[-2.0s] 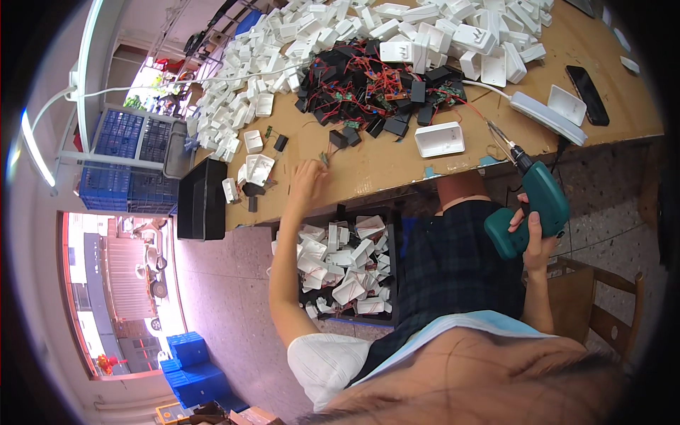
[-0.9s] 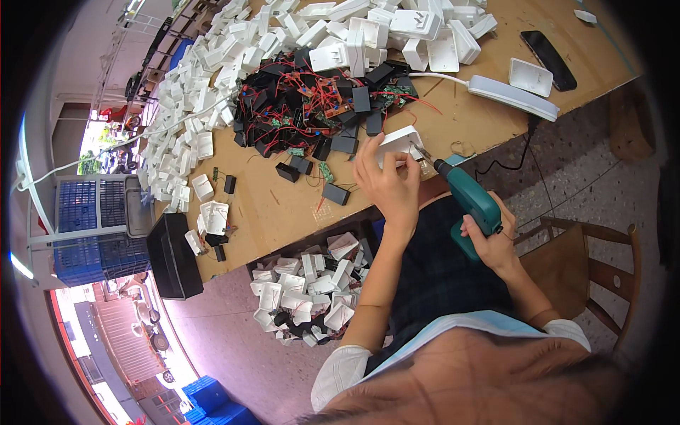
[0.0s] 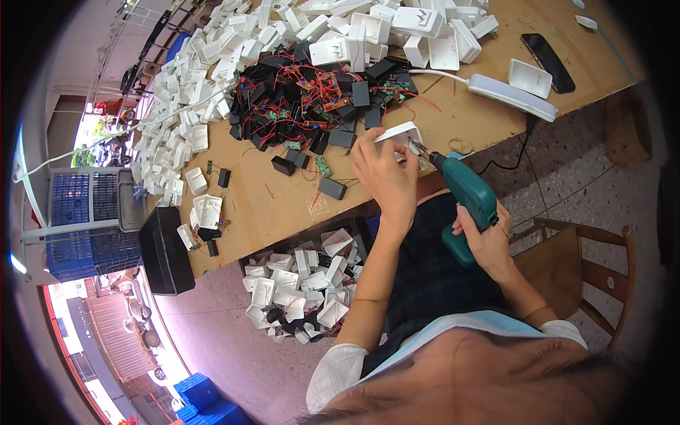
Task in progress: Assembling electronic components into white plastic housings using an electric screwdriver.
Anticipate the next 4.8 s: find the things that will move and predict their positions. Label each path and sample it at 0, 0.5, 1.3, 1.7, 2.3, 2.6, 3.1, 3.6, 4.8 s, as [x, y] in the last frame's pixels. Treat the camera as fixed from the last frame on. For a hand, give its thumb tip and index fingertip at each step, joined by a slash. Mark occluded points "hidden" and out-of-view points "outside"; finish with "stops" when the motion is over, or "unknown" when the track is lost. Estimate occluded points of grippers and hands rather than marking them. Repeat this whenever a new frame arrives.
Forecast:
green soldering gun: [466, 189] [464, 191] [494, 199] [469, 186] [468, 183] [468, 182] [474, 183] [471, 180] [499, 189]
right hand: [457, 210]/[460, 199] [454, 211]/[460, 202] [485, 219]/[478, 205] [461, 206]/[465, 198] [459, 202]/[461, 197] [460, 202]/[461, 200] [468, 201]/[463, 195] [464, 198]/[461, 197] [488, 209]/[481, 202]

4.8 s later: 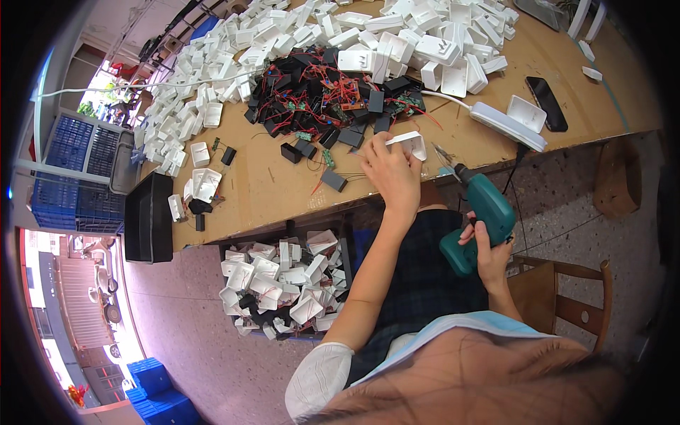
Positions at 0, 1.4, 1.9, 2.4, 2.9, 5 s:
green soldering gun: [487, 204] [492, 203] [491, 205] [474, 198] [466, 192] [467, 192]
left hand: [410, 159]/[401, 153] [416, 178]/[412, 173] [410, 172]/[403, 171] [406, 165]/[402, 163] [406, 155]/[403, 152] [406, 154]/[402, 151]
right hand: [474, 221]/[469, 214] [484, 219]/[475, 211] [483, 220]/[474, 212] [466, 214]/[461, 205] [460, 205]/[456, 201] [457, 206]/[454, 208]

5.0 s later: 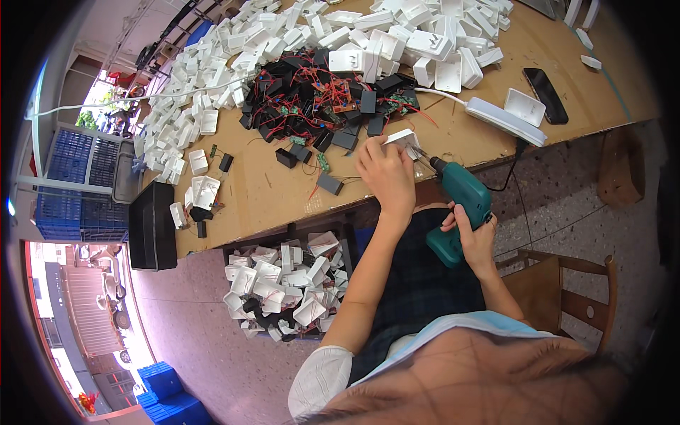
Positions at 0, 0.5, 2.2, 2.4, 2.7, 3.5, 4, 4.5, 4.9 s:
green soldering gun: [464, 191] [493, 207] [497, 204] [494, 204] [478, 200] [459, 191] stops
left hand: [401, 154]/[396, 152] [401, 152]/[395, 149] [357, 140]/[358, 139] [359, 149]/[354, 145] [404, 155]/[398, 153] [402, 150]/[397, 148] stops
right hand: [455, 206]/[451, 208] [483, 224]/[476, 206] [488, 221]/[480, 201] [485, 221]/[477, 202] [468, 217]/[463, 204] [449, 206]/[450, 198] [453, 203]/[449, 198] [456, 200]/[449, 204] [452, 204]/[449, 206]

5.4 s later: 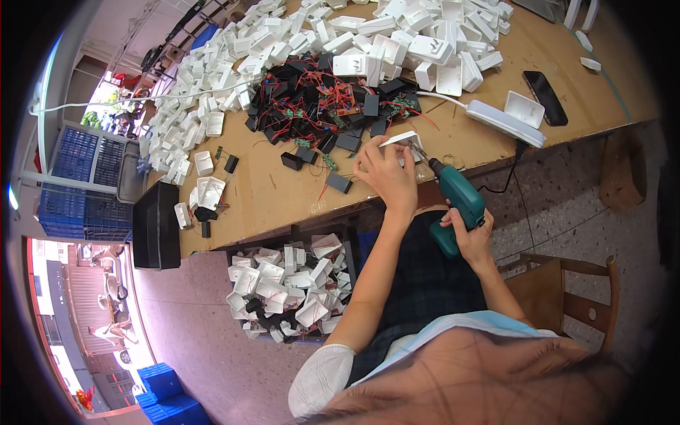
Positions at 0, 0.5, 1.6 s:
green soldering gun: [460, 193] [459, 193] [491, 210]
right hand: [450, 208]/[452, 201] [450, 205]/[451, 200] [481, 224]/[477, 213]

